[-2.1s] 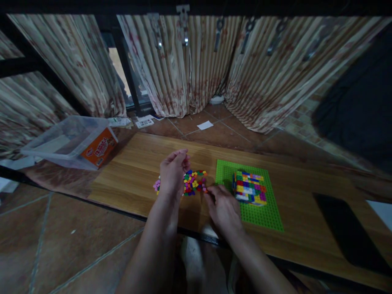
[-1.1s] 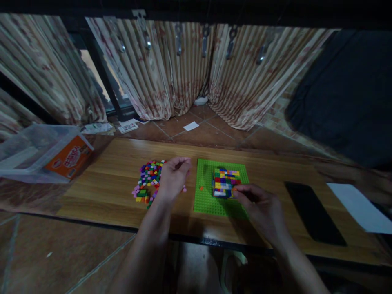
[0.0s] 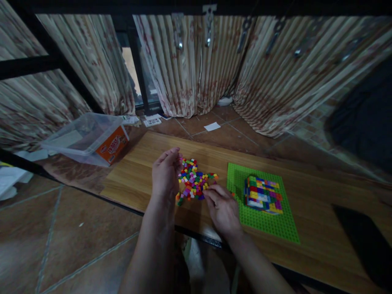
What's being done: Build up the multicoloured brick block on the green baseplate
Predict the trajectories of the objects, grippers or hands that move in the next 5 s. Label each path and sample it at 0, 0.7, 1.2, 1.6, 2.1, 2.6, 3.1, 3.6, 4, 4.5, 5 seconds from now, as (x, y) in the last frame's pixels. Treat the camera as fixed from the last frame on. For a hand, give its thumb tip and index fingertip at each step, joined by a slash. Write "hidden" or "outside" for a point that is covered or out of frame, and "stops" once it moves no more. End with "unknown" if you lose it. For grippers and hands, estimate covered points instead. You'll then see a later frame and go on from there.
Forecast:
small red brick: (206, 187) (280, 196) (273, 197) (279, 200) (279, 200) (278, 200) hidden hidden hidden hidden hidden
small purple brick: hidden hidden hidden hidden hidden hidden hidden hidden hidden (220, 193) (291, 202)
left hand: (181, 151)/(180, 151) (229, 170)/(228, 168) (250, 188)/(253, 188) (253, 190)/(256, 191) (250, 190)/(254, 192) (249, 190)/(253, 192) (236, 170)/(237, 171) (183, 150)/(183, 149) (177, 151)/(178, 149) (198, 154)/(197, 154) (246, 180)/(246, 182)
right hand: (206, 194)/(201, 196) (282, 198)/(278, 195) (280, 202)/(273, 198) (285, 201)/(280, 198) (279, 197)/(276, 199) (278, 198)/(275, 199) (289, 195)/(285, 197) (219, 200)/(212, 200) (199, 201)/(201, 198) (219, 195)/(218, 194) (290, 206)/(288, 202)

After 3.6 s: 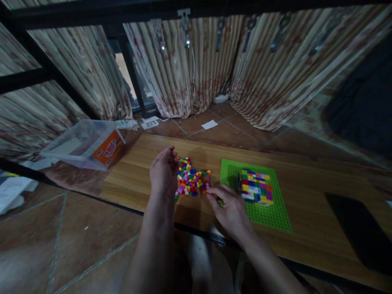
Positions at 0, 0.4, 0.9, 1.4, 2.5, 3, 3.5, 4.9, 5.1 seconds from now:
small purple brick: hidden hidden (211, 188) (280, 193) (271, 191) (269, 191) (267, 188) (271, 190) (273, 191)
left hand: (173, 149)/(173, 149) (168, 150)/(168, 149) (187, 152)/(187, 153) (235, 174)/(237, 176) (242, 176)/(243, 178) (241, 177)/(244, 179) (240, 177)/(243, 178) (244, 177)/(247, 179) (243, 178)/(247, 178)
right hand: (210, 195)/(204, 195) (193, 197)/(195, 194) (210, 190)/(209, 190) (279, 196)/(277, 193) (275, 194)/(267, 188) (278, 195)/(269, 189) (275, 194)/(268, 189) (276, 193)/(270, 191) (276, 193)/(271, 193)

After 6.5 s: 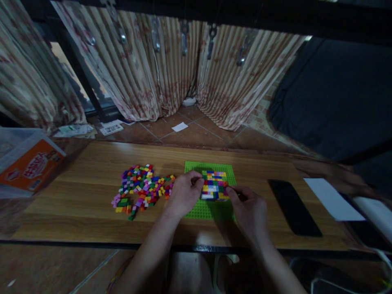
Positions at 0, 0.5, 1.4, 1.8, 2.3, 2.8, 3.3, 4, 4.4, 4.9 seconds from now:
left hand: (202, 181)/(206, 180) (202, 181)/(206, 181) (224, 189)/(224, 175) (223, 186)/(223, 174) (222, 185)/(224, 176) (215, 190)/(226, 177) (214, 190)/(225, 177) (208, 182)/(215, 172) (186, 171)/(189, 163) (131, 162)/(128, 159)
right hand: (229, 188)/(228, 190) (226, 187)/(226, 190) (234, 190)/(231, 187) (232, 191)/(229, 185) (233, 188)/(230, 186) (231, 187)/(226, 185) (229, 186)/(228, 184) (229, 181)/(231, 181) (226, 182)/(230, 182) (176, 203)/(168, 203)

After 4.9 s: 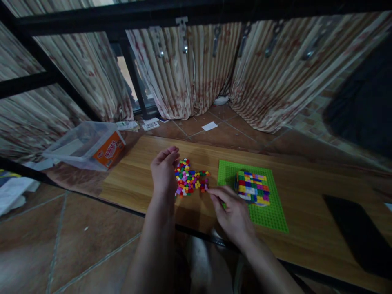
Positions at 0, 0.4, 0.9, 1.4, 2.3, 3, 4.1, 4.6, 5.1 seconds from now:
small red brick: hidden (190, 188) (221, 188) (272, 194) (267, 191) stops
left hand: (180, 153)/(177, 150) (172, 153)/(170, 151) (198, 157)/(196, 156) (250, 180)/(243, 164) (263, 189)/(250, 168) (250, 171)/(235, 157) (149, 156)/(147, 152) (147, 155)/(144, 153) (145, 155)/(143, 152)
right hand: (214, 195)/(206, 194) (193, 192)/(187, 192) (226, 190)/(221, 190) (279, 196)/(272, 195) (274, 190)/(268, 191) (303, 186)/(296, 194) (210, 193)/(206, 192) (198, 179)/(194, 177) (195, 176)/(193, 176)

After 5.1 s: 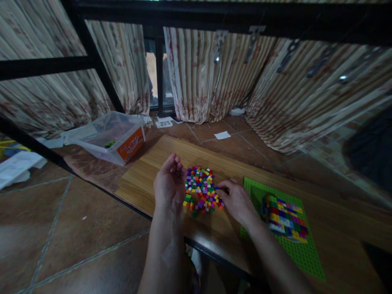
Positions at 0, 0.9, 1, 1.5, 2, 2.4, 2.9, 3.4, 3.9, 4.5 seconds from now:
small dark blue brick: (216, 189) (334, 226) (340, 229) (325, 233) (311, 231) (304, 228) (302, 229) stops
left hand: (177, 159)/(174, 155) (231, 169)/(230, 167) (251, 177)/(248, 175) (286, 210)/(287, 202) (290, 221)/(289, 203) (289, 224)/(291, 205) (291, 222)/(291, 205) (292, 224)/(293, 205) (253, 191)/(254, 182) (195, 182)/(198, 182)
right hand: (219, 189)/(216, 189) (343, 230)/(331, 219) (352, 235)/(340, 227) (338, 237)/(322, 233) (321, 232)/(312, 232) (313, 229)/(307, 233) (311, 228)/(304, 233) (345, 228)/(323, 235) (329, 226)/(318, 228) (323, 223)/(311, 227)

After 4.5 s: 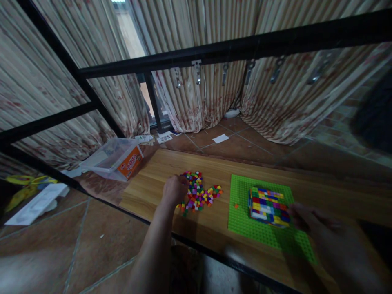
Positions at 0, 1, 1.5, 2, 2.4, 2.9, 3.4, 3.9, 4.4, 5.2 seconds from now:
small blue brick: hidden (257, 203) (287, 220) (284, 219) (283, 218) (283, 218) (283, 218) (283, 218) (283, 218) hidden
left hand: (186, 187)/(189, 186) (260, 206)/(261, 204) (287, 223)/(297, 222) (264, 201)/(257, 186) (278, 211)/(257, 184) (277, 210)/(260, 185) (274, 203)/(258, 183) (218, 176)/(218, 168) (225, 200)/(229, 202) (183, 178)/(185, 175)
right hand: (296, 205)/(291, 211) (304, 208)/(298, 213) (298, 227)/(291, 221) (294, 224)/(291, 223) (292, 221)/(292, 221) (291, 219)/(289, 221) (307, 215)/(306, 221) (285, 211)/(284, 214) (282, 207)/(282, 197) (274, 211)/(275, 199)

